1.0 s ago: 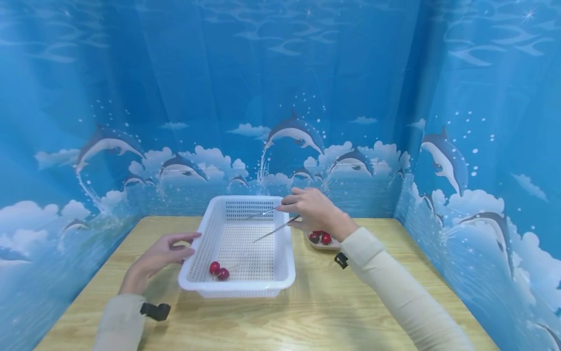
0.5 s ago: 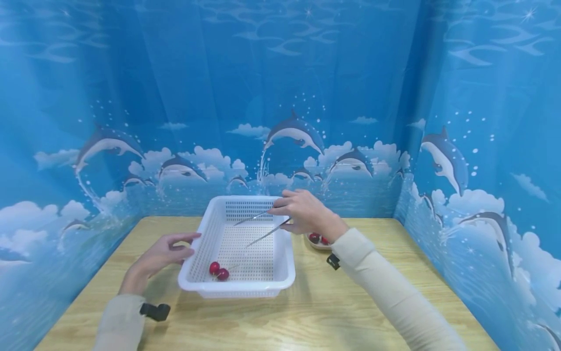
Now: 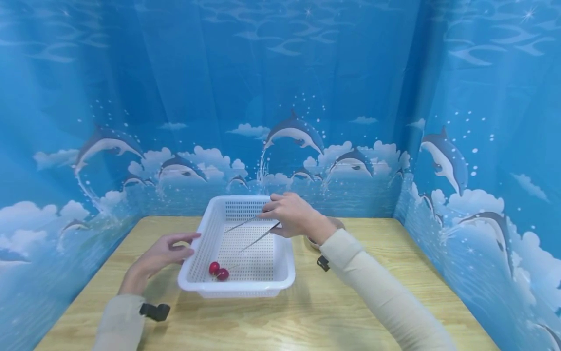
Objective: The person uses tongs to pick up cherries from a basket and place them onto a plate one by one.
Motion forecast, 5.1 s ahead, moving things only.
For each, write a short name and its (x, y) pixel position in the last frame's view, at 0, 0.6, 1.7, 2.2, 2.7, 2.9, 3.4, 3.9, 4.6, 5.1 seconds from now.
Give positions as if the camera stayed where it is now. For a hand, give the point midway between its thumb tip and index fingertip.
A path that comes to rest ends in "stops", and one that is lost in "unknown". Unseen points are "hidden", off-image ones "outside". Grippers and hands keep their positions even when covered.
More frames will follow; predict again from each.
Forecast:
metal tongs: (267, 224) (260, 229) (243, 247) (248, 246) (251, 243) (250, 242) (243, 246) (247, 242) (266, 234) (280, 228)
dark red cherry: (223, 274) (223, 274) (223, 273) (228, 273) (222, 277) (222, 277) (225, 276) (226, 268) (232, 253) (245, 243)
right hand: (261, 227) (251, 235) (238, 259) (245, 255) (247, 250) (247, 250) (245, 253) (246, 248) (262, 238) (279, 233)

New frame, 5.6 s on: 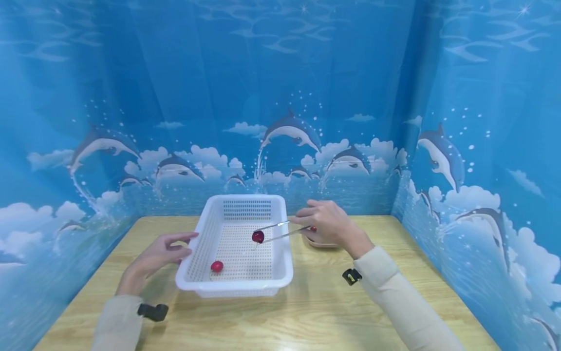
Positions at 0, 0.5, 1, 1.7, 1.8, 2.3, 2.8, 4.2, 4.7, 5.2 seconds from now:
metal tongs: (294, 226) (305, 223) (324, 219) (340, 221) (341, 221) (350, 227) (360, 230) (365, 229) (348, 218) (314, 216)
dark red cherry: (258, 236) (269, 230) (288, 224) (303, 224) (305, 224) (313, 228) (323, 232) (322, 237) stops
right hand: (293, 227) (305, 227) (324, 223) (338, 226) (339, 226) (347, 230) (357, 233) (361, 230) (341, 221) (314, 217)

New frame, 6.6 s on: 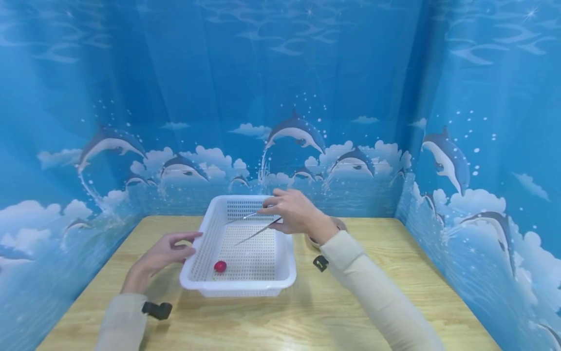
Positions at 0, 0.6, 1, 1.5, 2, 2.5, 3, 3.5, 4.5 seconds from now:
metal tongs: (266, 220) (252, 227) (238, 237) (237, 241) (236, 241) (235, 243) (233, 243) (233, 245) (251, 231)
bright red cherry: (220, 266) (220, 266) (220, 266) (219, 266) (218, 265) (216, 265) (215, 266) (215, 266) (218, 247)
right hand: (261, 222) (243, 235) (236, 242) (236, 245) (237, 243) (239, 244) (239, 243) (239, 244) (249, 235)

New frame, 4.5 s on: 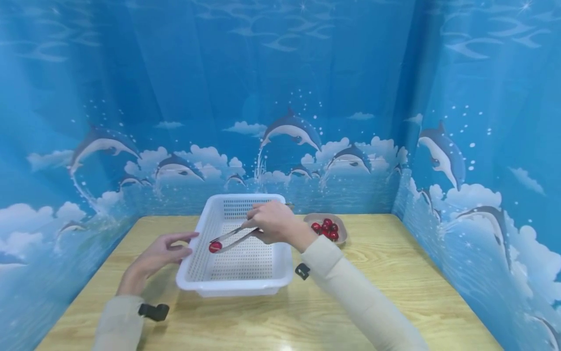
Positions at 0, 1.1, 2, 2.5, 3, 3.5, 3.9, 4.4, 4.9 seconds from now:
metal tongs: (247, 230) (288, 240) (320, 225) (334, 220) (346, 221) (353, 226) (353, 230) stops
bright red cherry: (215, 247) (246, 248) (278, 224) (294, 214) (308, 214) (318, 218) (319, 222) (320, 222) (318, 229)
right hand: (245, 234) (284, 243) (317, 228) (333, 222) (343, 223) (350, 228) stops

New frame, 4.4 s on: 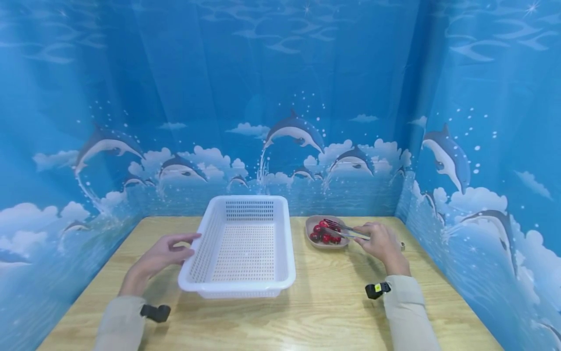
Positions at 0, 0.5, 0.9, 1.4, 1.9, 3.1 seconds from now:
metal tongs: (355, 233) (359, 232) (353, 229) (348, 239) (338, 254) (340, 263)
right hand: (353, 235) (355, 232) (351, 230) (344, 241) (335, 254) (337, 263)

